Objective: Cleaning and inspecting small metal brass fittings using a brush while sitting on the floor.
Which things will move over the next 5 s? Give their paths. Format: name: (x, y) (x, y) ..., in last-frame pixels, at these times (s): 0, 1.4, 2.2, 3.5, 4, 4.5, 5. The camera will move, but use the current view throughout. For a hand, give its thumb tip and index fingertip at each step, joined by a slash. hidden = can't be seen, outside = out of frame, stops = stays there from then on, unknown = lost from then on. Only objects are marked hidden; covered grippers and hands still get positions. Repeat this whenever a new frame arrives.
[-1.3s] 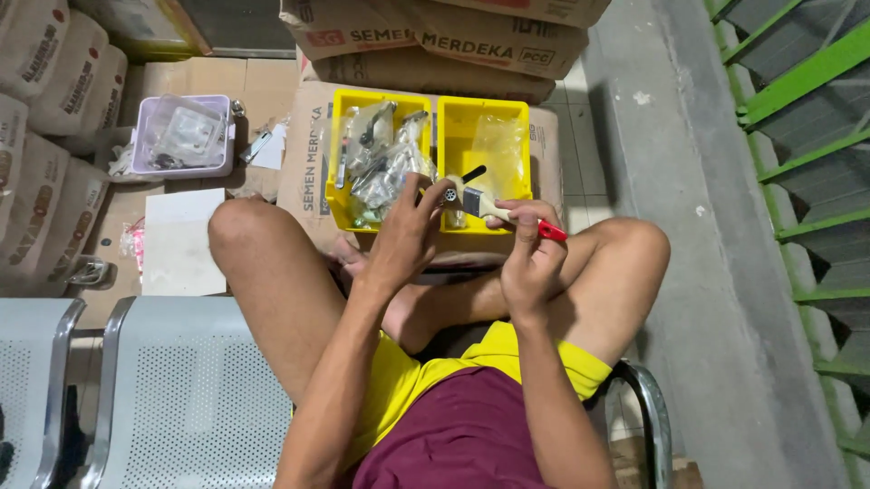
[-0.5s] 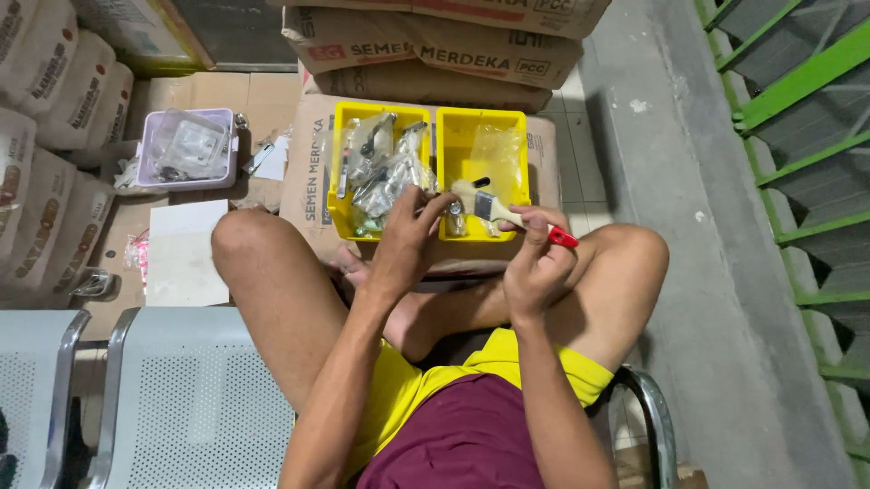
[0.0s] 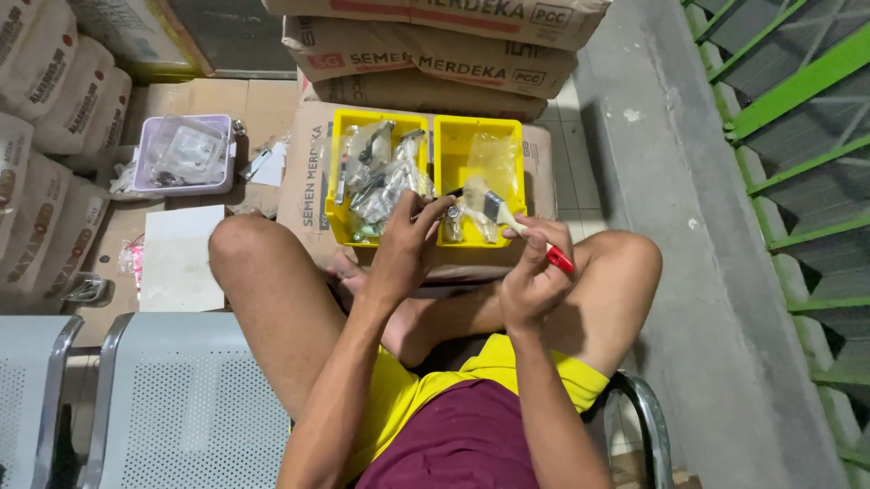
paintbrush with red-tipped handle: (514, 224) (499, 223) (503, 228) (498, 226) (483, 229) (466, 228) (503, 226)
metal tap with black lever: (449, 206) (442, 211) (435, 218) (438, 217) (431, 223) (424, 210) (423, 207)
left hand: (436, 224)/(456, 200) (435, 224)/(452, 206) (439, 222)/(444, 206) (440, 223)/(436, 213) (441, 224)/(438, 214) (427, 215)/(419, 202) (423, 210)/(414, 204)
right hand: (539, 230)/(517, 237) (552, 213)/(531, 221) (545, 230)/(522, 242) (535, 221)/(513, 234) (496, 233)/(481, 244) (480, 250)/(468, 253) (540, 229)/(513, 242)

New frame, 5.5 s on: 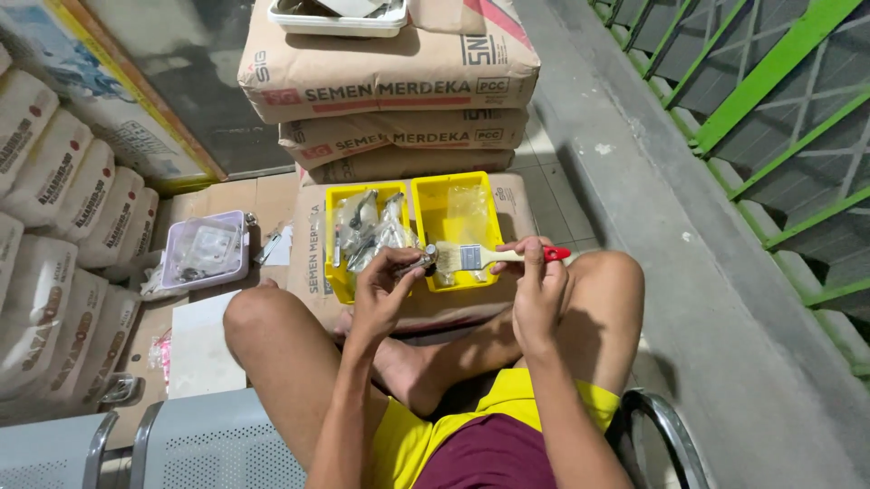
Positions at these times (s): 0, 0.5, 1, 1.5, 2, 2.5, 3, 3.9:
paintbrush with red-tipped handle: (499, 255) (497, 267) (498, 261) (479, 261) (476, 268) (480, 256) (485, 256) (469, 262)
metal tap with black lever: (423, 261) (438, 282) (428, 280) (416, 255) (402, 246) (395, 245) (412, 250) (432, 268)
left hand: (422, 269)/(416, 262) (431, 290)/(430, 280) (437, 284)/(433, 274) (426, 265)/(417, 243) (403, 255)/(387, 229) (401, 253)/(380, 233) (416, 261)/(397, 237) (426, 263)/(421, 247)
right hand: (538, 240)/(520, 254) (532, 242)/(511, 257) (545, 246)/(521, 260) (506, 255)/(490, 269) (502, 256)/(486, 272) (505, 247)/(500, 236) (514, 248)/(520, 222) (466, 256)/(470, 229)

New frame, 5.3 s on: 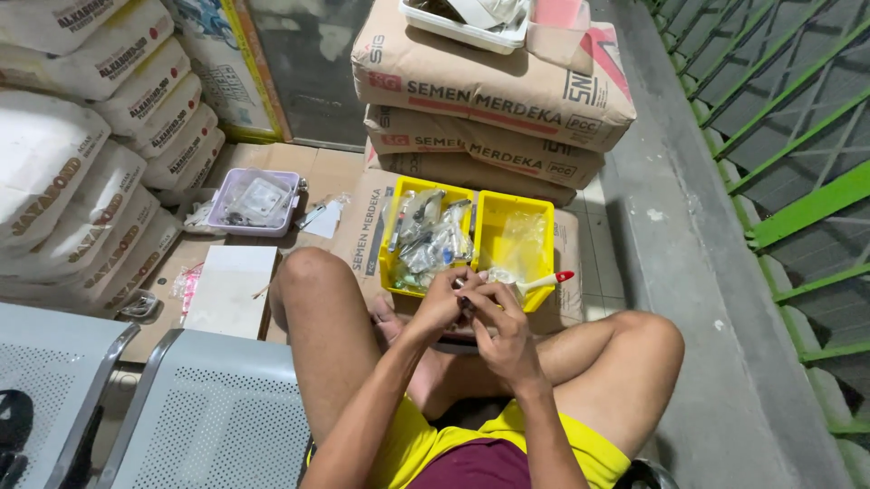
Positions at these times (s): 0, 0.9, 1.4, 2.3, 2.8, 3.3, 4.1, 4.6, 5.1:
metal tap with black lever: (464, 291) (452, 281) (472, 293) (493, 300) (509, 290) (502, 288) (498, 283) (500, 282) (469, 254)
left hand: (482, 280)/(478, 289) (452, 248)/(455, 271) (471, 270)/(469, 288) (488, 293)/(477, 300) (495, 296)/(495, 284) (491, 284)/(499, 276) (486, 276)/(488, 273) (490, 278)/(492, 258) (474, 264)/(478, 258)
right hand: (467, 312)/(455, 294) (458, 308)/(458, 280) (481, 302)/(469, 303) (525, 289)/(484, 305) (568, 287)/(520, 288) (557, 286)/(510, 288) (528, 284)/(509, 280) (534, 285)/(510, 279) (550, 277)/(564, 266)

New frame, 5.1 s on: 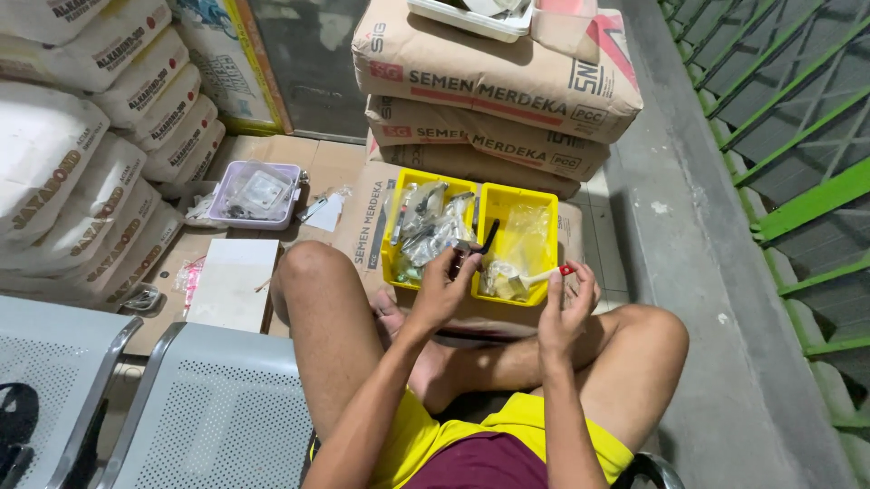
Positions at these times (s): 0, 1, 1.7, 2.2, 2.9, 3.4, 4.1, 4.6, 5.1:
paintbrush with red-tipped handle: (531, 280) (523, 284) (537, 279) (529, 273) (527, 279) (525, 284) (516, 289) (512, 292) (521, 295)
left hand: (477, 260)/(481, 254) (477, 263)/(479, 243) (464, 249)/(477, 232) (460, 246)/(474, 228) (467, 248)/(478, 229) (458, 251)/(474, 241) (458, 247)/(476, 242) (442, 238)/(462, 240) (452, 234)/(476, 250)
right hand: (553, 273)/(567, 262) (530, 283)/(522, 280) (545, 278)/(529, 279) (536, 280)/(519, 283) (534, 287)/(517, 286) (535, 291)/(520, 290) (521, 303)/(507, 299) (528, 309)/(508, 310) (547, 301)/(529, 306)

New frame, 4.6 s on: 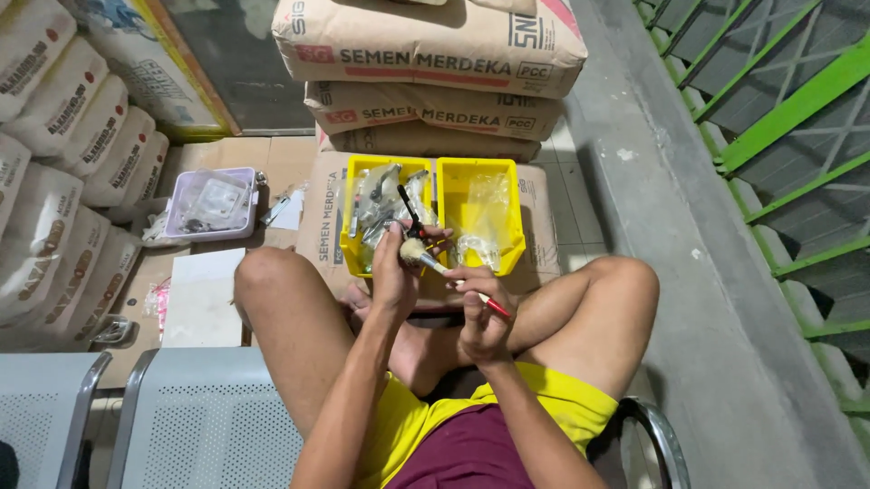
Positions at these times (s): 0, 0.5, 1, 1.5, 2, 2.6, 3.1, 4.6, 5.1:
paintbrush with red-tipped handle: (453, 276) (469, 275) (484, 256) (497, 259) (532, 245) (488, 248) (492, 234) stops
metal tap with black lever: (415, 231) (415, 243) (419, 255) (437, 266) (439, 262) (419, 237) (422, 238) (533, 253) (526, 255)
left hand: (389, 224)/(411, 223) (396, 219)/(425, 231) (412, 231)/(438, 236) (433, 251)/(439, 286) (432, 241)/(445, 260) (422, 239)/(425, 231) (429, 243)/(431, 233) (495, 203)/(485, 184) (505, 198)/(495, 182)
right hand: (474, 289)/(458, 292) (497, 276)/(482, 283) (515, 256)/(509, 250) (528, 258)/(522, 251) (569, 256)/(565, 249) (505, 253)/(512, 236) (510, 250)/(535, 226) (523, 254)/(525, 247) (510, 256)/(516, 250)

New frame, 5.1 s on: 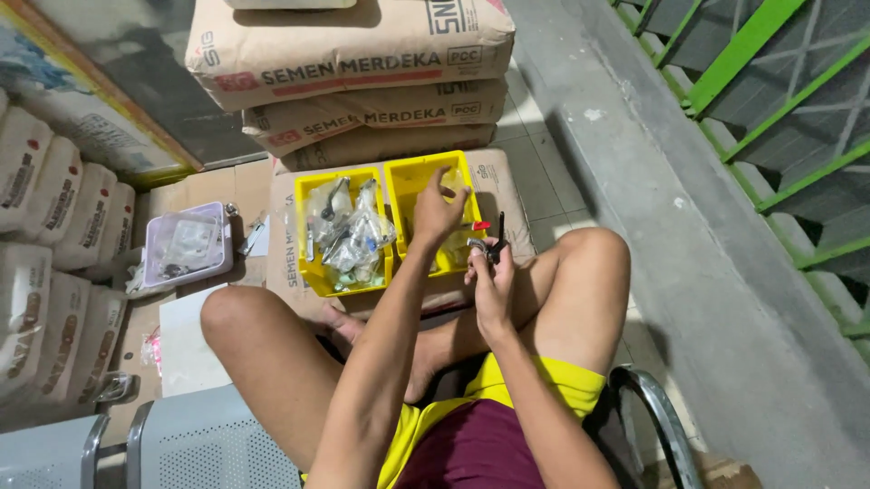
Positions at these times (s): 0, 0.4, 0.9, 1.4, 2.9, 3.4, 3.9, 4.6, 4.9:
metal tap with black lever: (492, 247) (491, 259) (452, 272) (467, 265) (451, 254) (442, 265) (433, 275) (410, 299) (411, 303)
clear plastic bag: (457, 197) (447, 206) (400, 275) (403, 292) (402, 281) (405, 289) (409, 302) (401, 310) (402, 313)
left hand: (464, 190)/(452, 175) (438, 185)/(441, 178) (371, 254)/(369, 249) (392, 262)/(377, 241) (388, 262)/(390, 253) (399, 268)/(400, 259) (407, 274)/(412, 264) (409, 273)/(411, 269) (414, 279)/(406, 277)
right hand: (476, 252)/(481, 244) (466, 257)/(478, 249) (430, 264)/(428, 244) (437, 262)/(444, 254) (451, 269)/(447, 246) (446, 282)/(443, 256) (435, 281)/(433, 266) (424, 300)/(423, 283) (424, 300)/(424, 284)

